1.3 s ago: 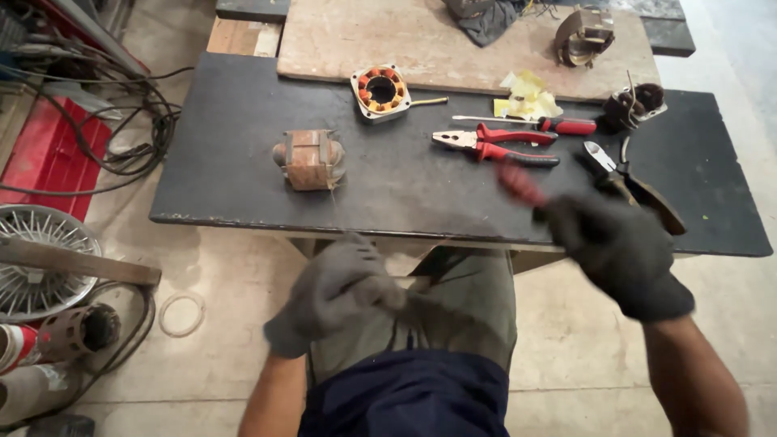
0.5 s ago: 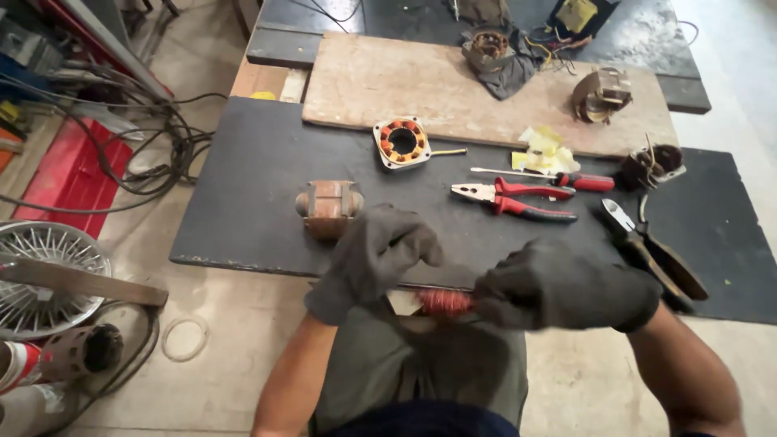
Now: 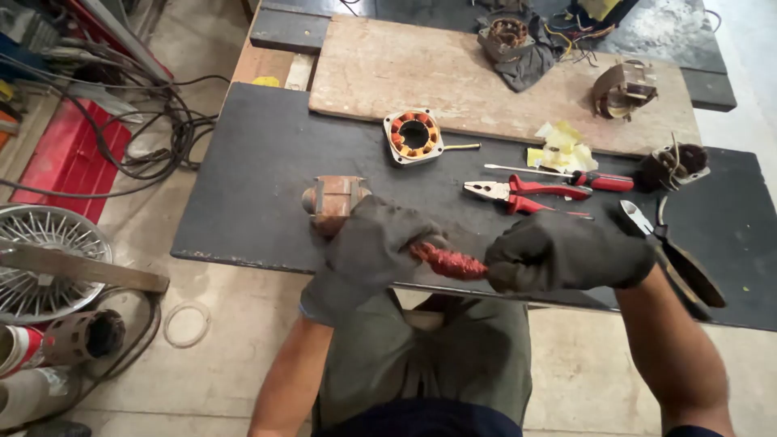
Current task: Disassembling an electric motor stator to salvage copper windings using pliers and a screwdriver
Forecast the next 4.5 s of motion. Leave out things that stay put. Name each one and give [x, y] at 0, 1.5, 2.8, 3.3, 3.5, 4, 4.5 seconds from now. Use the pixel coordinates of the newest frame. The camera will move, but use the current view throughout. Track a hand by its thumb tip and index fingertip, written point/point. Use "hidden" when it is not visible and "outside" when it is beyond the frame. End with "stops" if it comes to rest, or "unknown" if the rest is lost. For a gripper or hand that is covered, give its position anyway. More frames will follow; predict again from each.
copper wire bundle: [452, 262] [389, 202] [504, 243] [492, 244] [500, 239] [645, 228] [575, 227]
rusty motor stator: [336, 202] [333, 191] [442, 244] stops
left hand: [435, 243]/[437, 230] [384, 208]/[365, 184] [408, 259]/[369, 194] [406, 241]/[391, 207] [408, 239]/[400, 219] [402, 229]/[406, 211] [447, 277]/[420, 195]
right hand: [489, 279]/[513, 277] [379, 222]/[387, 216] [473, 262]/[481, 237] [478, 268]/[482, 208] [483, 256]/[492, 205] [621, 232]/[645, 204] [562, 234]/[587, 193]

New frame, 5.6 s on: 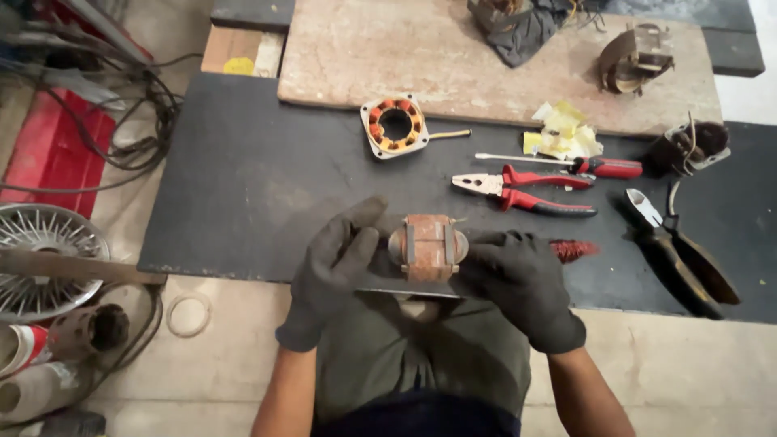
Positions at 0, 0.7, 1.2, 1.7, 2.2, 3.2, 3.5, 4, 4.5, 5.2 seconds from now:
left hand: [377, 246]/[371, 197] [385, 243]/[378, 236] [409, 236]/[407, 236] [380, 229]/[387, 226] [372, 240]/[361, 242] [375, 242]/[377, 220] [372, 242]/[376, 217] [372, 243]/[375, 218] [374, 247]/[384, 223] [382, 247]/[391, 230]
right hand: [460, 264]/[460, 253] [458, 248]/[464, 238] [472, 249]/[466, 240] [465, 247]/[485, 265] [470, 260]/[470, 234] [488, 246]/[485, 227] [508, 267]/[511, 244] [469, 282]/[454, 284] [460, 301]/[448, 279] [533, 216]/[548, 197]

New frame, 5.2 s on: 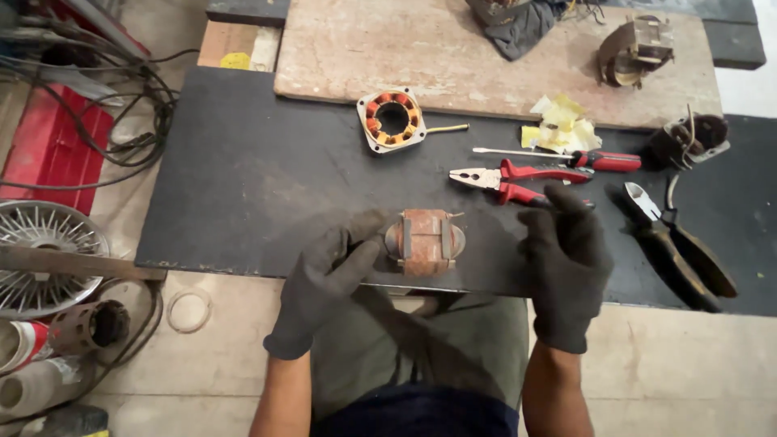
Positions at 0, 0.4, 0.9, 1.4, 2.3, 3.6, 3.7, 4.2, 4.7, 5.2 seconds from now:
left hand: [378, 242]/[388, 225] [375, 246]/[373, 250] [370, 251]/[369, 252] [372, 243]/[374, 244] [372, 243]/[386, 220] [386, 240]/[390, 232] [386, 242]/[385, 227] [397, 243]/[398, 242] [399, 241]/[392, 249] [367, 235]/[368, 260]
right hand: [530, 209]/[545, 190] [547, 235]/[577, 210] [477, 247]/[487, 213] [457, 247]/[459, 235] [642, 215]/[657, 207] [455, 280]/[459, 262] [446, 277]/[461, 263] [471, 248]/[474, 233] [462, 253]/[464, 241] [463, 253]/[469, 229]

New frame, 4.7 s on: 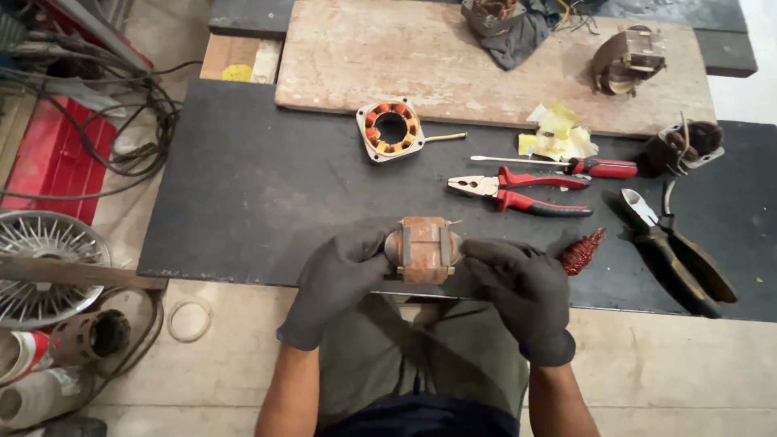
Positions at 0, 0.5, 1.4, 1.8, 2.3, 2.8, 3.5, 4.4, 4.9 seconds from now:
left hand: [400, 251]/[393, 259] [369, 244]/[370, 269] [363, 249]/[360, 274] [384, 244]/[387, 242] [379, 243]/[381, 233] [411, 242]/[406, 239] [363, 248]/[360, 260] [407, 243]/[408, 230] [395, 257]/[377, 270]
right hand: [462, 263]/[464, 251] [464, 263]/[469, 238] [462, 274]/[458, 268] [447, 267]/[465, 228] [446, 269]/[472, 202] [463, 267]/[481, 215] [453, 278]/[484, 205] [466, 261]/[491, 208] [476, 259]/[492, 208]

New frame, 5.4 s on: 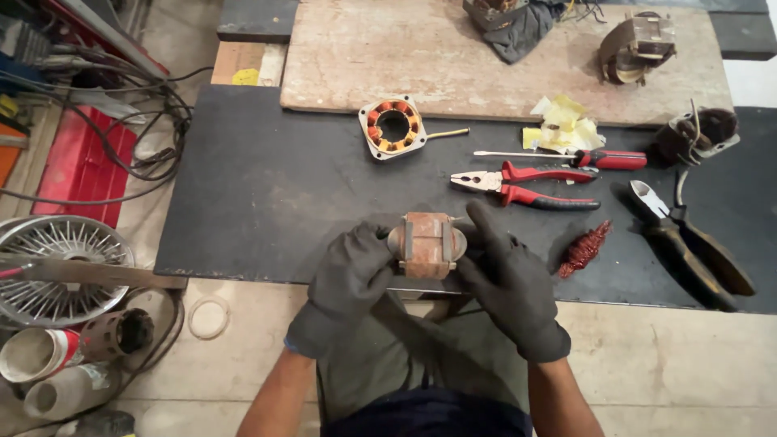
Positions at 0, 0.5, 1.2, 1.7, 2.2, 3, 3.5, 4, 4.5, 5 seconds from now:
rusty motor stator: [426, 245] [427, 246] [432, 244] [433, 241] [441, 245] [441, 243] [441, 243] [449, 242] [423, 228] [404, 234]
left hand: [394, 258]/[375, 257] [390, 267]/[385, 252] [395, 264]/[402, 251] [402, 259]/[387, 266] [439, 266]/[427, 237] [462, 286]/[453, 199] [462, 282]/[455, 194] [472, 275]/[467, 186] [453, 252]/[440, 170] [401, 266]/[376, 193]
right hand: [463, 264]/[477, 203] [458, 268]/[472, 202] [450, 246]/[464, 188] [479, 233]/[484, 199] [468, 239]/[470, 227] [484, 242]/[473, 239] [502, 228]/[493, 227] [489, 224]/[522, 249] [513, 211]/[534, 231] [499, 244]/[515, 213]

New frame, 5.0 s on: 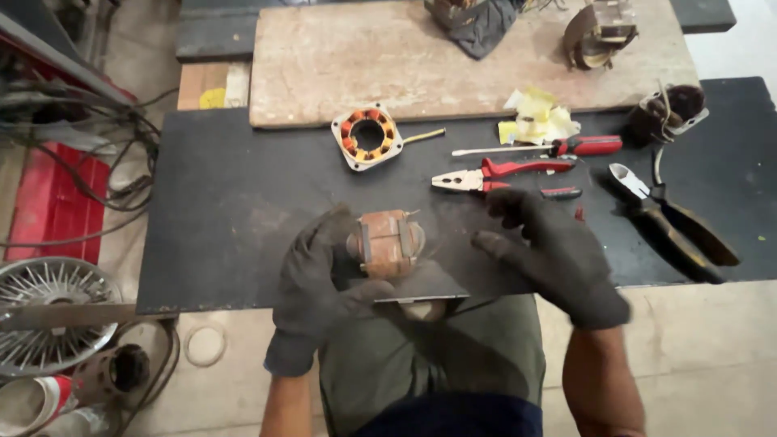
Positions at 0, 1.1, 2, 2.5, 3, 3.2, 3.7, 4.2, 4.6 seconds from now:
left hand: [387, 276]/[353, 204] [249, 244]/[292, 206] [339, 247]/[339, 230] [362, 251]/[364, 246] [346, 243]/[345, 255] [318, 224]/[327, 250] [354, 246]/[353, 226] [358, 247]/[353, 240] [344, 260]/[347, 269]
right hand: [483, 241]/[496, 208] [428, 281]/[435, 200] [428, 265]/[421, 191] [433, 248]/[437, 197] [427, 256]/[426, 213] [428, 255]/[429, 197] [400, 258]/[409, 184] [487, 219]/[498, 188] [470, 263]/[488, 225]

